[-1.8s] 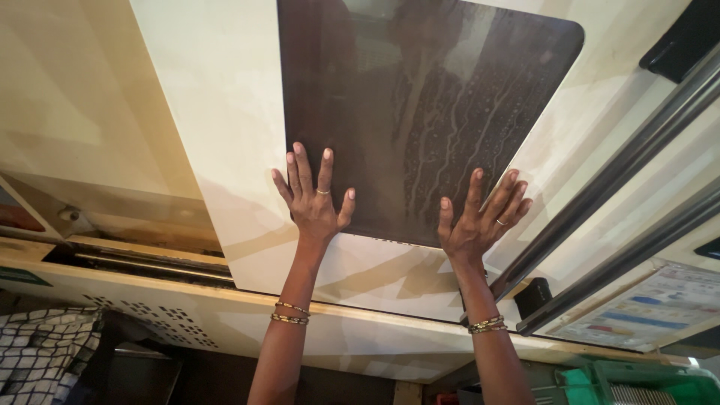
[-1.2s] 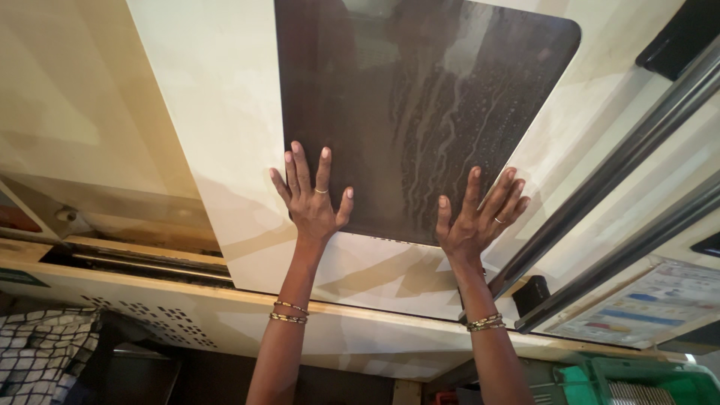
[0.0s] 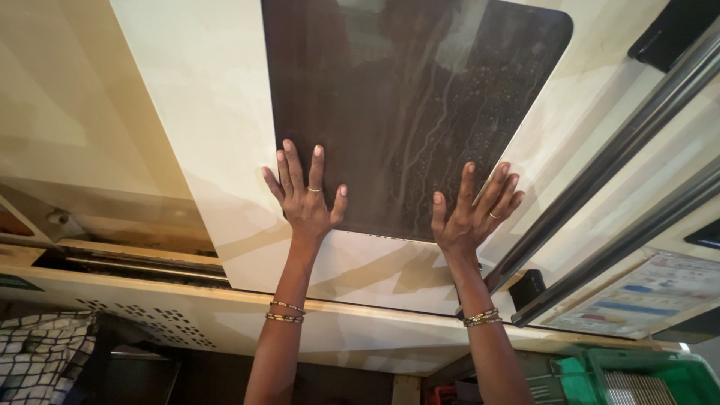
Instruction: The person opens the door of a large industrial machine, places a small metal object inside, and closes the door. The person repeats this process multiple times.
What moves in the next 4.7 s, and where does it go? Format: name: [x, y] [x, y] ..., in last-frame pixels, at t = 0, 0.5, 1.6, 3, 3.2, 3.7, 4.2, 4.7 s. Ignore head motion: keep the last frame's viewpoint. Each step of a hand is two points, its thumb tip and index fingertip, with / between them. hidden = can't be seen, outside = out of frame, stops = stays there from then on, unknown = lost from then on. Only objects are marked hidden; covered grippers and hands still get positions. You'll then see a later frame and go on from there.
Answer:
white sliding machine door with dark window and bar handle: [390, 124] [390, 124] [390, 124] [390, 124] [380, 136] [360, 144] [290, 129] [177, 113]

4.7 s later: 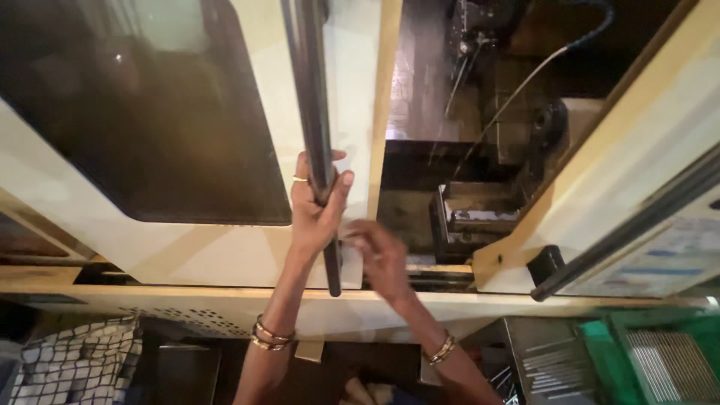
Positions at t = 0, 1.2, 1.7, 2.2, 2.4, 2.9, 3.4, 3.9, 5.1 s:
white sliding machine door with dark window and bar handle: [146, 118] [100, 135] [99, 143] [103, 142] [101, 141] [101, 146] [105, 148] [118, 129] [330, 133]
left hand: [351, 170]/[338, 153] [285, 186]/[269, 177] [283, 185]/[266, 177] [286, 185]/[268, 177] [284, 187]/[267, 180] [274, 186]/[258, 182] [278, 183]/[262, 178] [297, 189]/[295, 184] [442, 214]/[441, 214]
right hand: [359, 233]/[358, 220] [375, 111]/[376, 108] [385, 136]/[386, 133] [380, 113]/[393, 98] [403, 117]/[405, 114] [374, 128]/[382, 110] [369, 135]/[381, 107] [373, 153]/[379, 133] outside

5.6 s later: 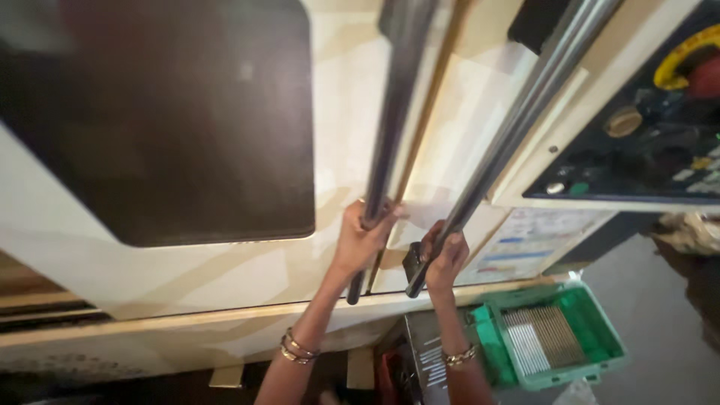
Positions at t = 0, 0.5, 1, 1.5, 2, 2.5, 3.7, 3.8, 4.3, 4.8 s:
white sliding machine door with dark window and bar handle: [186, 135] [204, 130] [215, 125] stops
left hand: [401, 210]/[395, 219] [413, 213]/[400, 203] [228, 190]/[183, 162] [222, 193]/[173, 162] [230, 191]/[185, 160] [234, 192]/[197, 160] stops
right hand: [459, 238]/[435, 230] [466, 232]/[456, 215] [312, 216]/[332, 177] [318, 195]/[347, 161] [323, 198]/[349, 163] stops

